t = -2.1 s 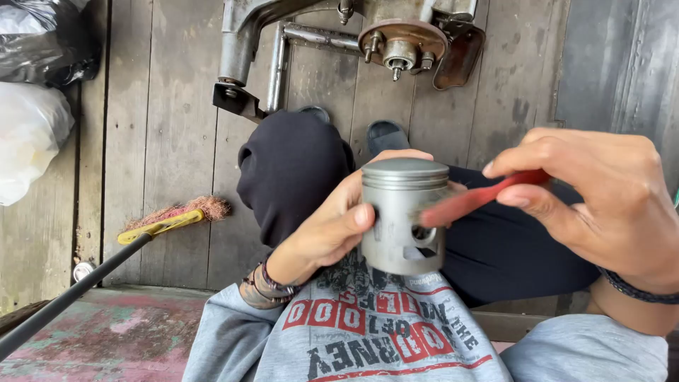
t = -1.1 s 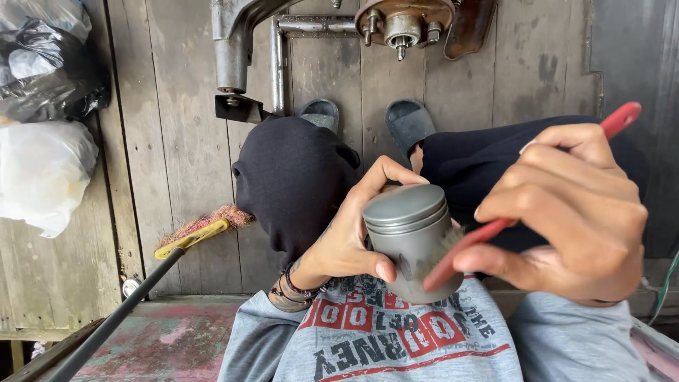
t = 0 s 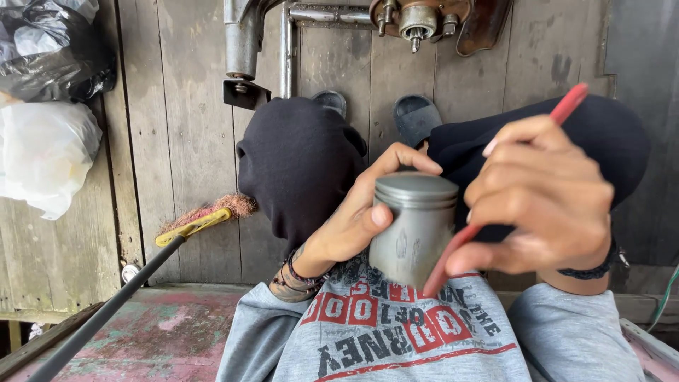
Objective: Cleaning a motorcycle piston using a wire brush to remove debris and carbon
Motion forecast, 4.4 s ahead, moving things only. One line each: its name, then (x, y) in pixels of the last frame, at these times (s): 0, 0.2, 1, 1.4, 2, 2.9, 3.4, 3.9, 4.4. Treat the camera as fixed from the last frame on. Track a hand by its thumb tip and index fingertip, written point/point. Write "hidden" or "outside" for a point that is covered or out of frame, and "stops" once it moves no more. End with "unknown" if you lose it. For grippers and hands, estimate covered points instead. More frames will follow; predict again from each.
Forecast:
gray metal piston: (412, 227) (409, 225) (424, 219) (418, 206) (426, 230) (431, 252) (423, 250) (423, 262) (433, 261)
red-handled wire brush: (501, 193) (518, 170) (520, 223) (537, 197) (526, 202) (501, 157) (492, 190) (487, 178) (508, 126)
left hand: (379, 215)/(434, 172) (390, 253)/(423, 158) (404, 277)/(431, 153) (409, 257)/(424, 143) (420, 278)/(442, 162) (430, 308)/(460, 191) (425, 302)/(454, 198) (421, 310)/(457, 218) (427, 303)/(456, 212)
right hand: (446, 268)/(476, 217) (453, 224)/(486, 188) (483, 286)/(503, 244) (517, 241)/(528, 199) (523, 213)/(505, 204) (481, 249)/(482, 194) (476, 311)/(489, 244) (469, 304)/(481, 239) (478, 229)/(491, 173)

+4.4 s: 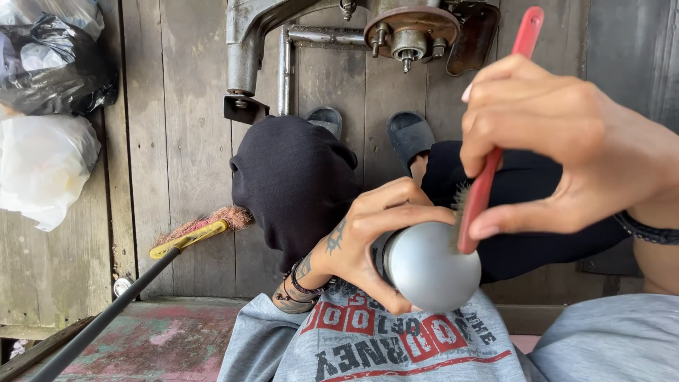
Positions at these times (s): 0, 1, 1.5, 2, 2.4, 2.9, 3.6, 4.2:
gray metal piston: (430, 265) (425, 256) (438, 254) (437, 256) (422, 262) (422, 251) (424, 247) (425, 244)
red-handled wire brush: (498, 136) (498, 199) (513, 150) (520, 135) (500, 173) (513, 204) (532, 203) (517, 178)
left hand: (425, 306)/(451, 218) (419, 300)/(441, 211) (435, 297)/(451, 209) (433, 297)/(447, 209) (424, 309)/(445, 217) (421, 308)/(439, 205) (416, 303)/(436, 200) (411, 304)/(433, 201)
right hand: (473, 232)/(484, 179) (471, 323)/(477, 261) (463, 269)/(481, 206) (459, 250)/(481, 186) (451, 300)/(469, 225) (463, 275)/(477, 226) (475, 283)/(481, 232) (461, 225)/(482, 199)

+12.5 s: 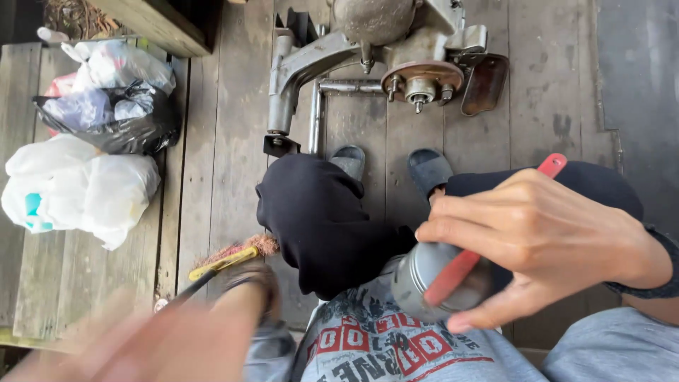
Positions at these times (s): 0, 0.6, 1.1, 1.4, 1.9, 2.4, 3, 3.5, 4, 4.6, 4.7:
gray metal piston: (437, 282) (415, 232) (433, 251) (417, 246) (412, 251) (406, 247) (406, 243) (412, 253) (407, 247) stops
red-handled wire brush: (490, 231) (521, 193) (513, 233) (476, 202) (486, 234) (487, 230) (495, 227) (474, 221) (472, 238) (475, 176) (468, 196)
right hand: (444, 324)/(433, 235) (512, 197)/(507, 176) (479, 266)/(466, 251) (454, 227)/(437, 210) (466, 257)/(453, 239) (459, 260)/(431, 262) (456, 254)/(435, 245) (446, 247)/(436, 225) (447, 275)/(435, 254) (464, 220)/(439, 229) (460, 232)/(434, 243)

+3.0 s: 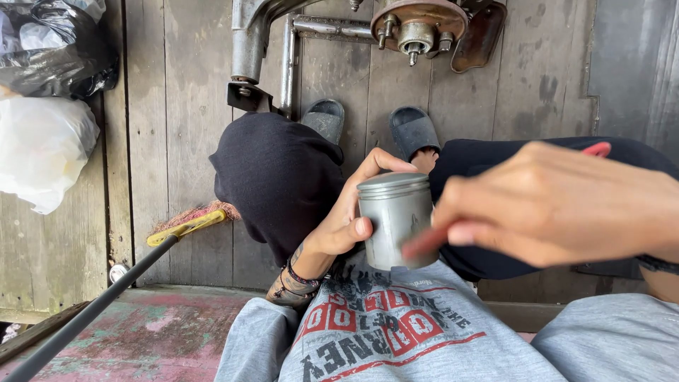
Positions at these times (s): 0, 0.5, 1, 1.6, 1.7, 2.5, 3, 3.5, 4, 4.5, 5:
gray metal piston: (397, 220) (403, 232) (398, 224) (397, 227) (395, 228) (385, 231) (384, 232) (394, 227) (393, 219) (392, 217) (393, 225)
red-handled wire brush: (501, 204) (483, 199) (480, 218) (491, 144) (480, 169) (464, 182) (472, 169) (473, 182) (474, 205) (459, 241) (458, 225)
left hand: (366, 228)/(409, 174) (370, 239)/(418, 181) (367, 234)/(414, 176) (368, 229)/(416, 180) (369, 230)/(416, 182) (375, 212)/(417, 198) (376, 218)/(417, 199) (387, 220)/(423, 183) (370, 213)/(408, 170) (371, 213)/(410, 165) (368, 220)/(410, 173)
right hand: (454, 233)/(429, 222) (447, 229)/(436, 202) (448, 261)/(434, 235) (472, 197)/(440, 206) (467, 212)/(434, 223) (439, 246)/(423, 242) (443, 238)/(424, 234) (440, 233)/(422, 236) (445, 231)/(430, 209) (440, 256)/(442, 238) (439, 237)/(445, 220)

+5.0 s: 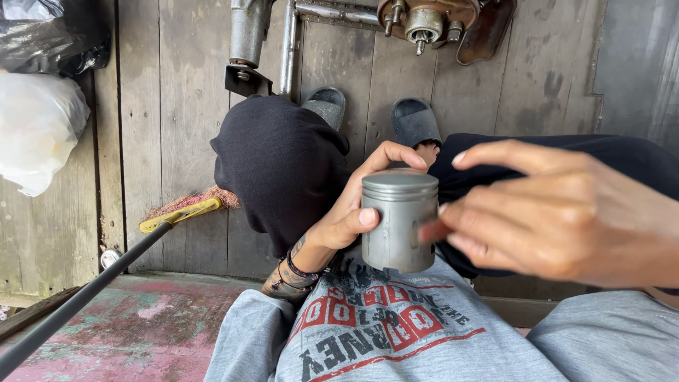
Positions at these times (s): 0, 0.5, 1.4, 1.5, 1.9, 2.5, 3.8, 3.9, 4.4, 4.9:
gray metal piston: (399, 221) (396, 218) (402, 237) (407, 238) (406, 222) stops
red-handled wire brush: (467, 223) (467, 230) (459, 224) (461, 238) (472, 223) (468, 226) (468, 213) (469, 206) (507, 219) (516, 218)
left hand: (375, 215)/(418, 167) (371, 214)/(415, 171) (378, 236)/(419, 184) (382, 233)/(421, 182) (385, 216)/(424, 176) (386, 214)/(425, 177) (381, 209)/(425, 175) (382, 211)/(425, 177) (379, 209)/(423, 173) (381, 213)/(421, 171)
right hand: (447, 235)/(453, 217) (448, 244)/(455, 225) (449, 237)/(458, 212) (451, 256)/(461, 240) (459, 246)/(463, 224) (457, 248)/(466, 232) (464, 234)/(468, 217) (467, 222)/(477, 207) (461, 244)/(464, 241) (471, 238)/(458, 240)

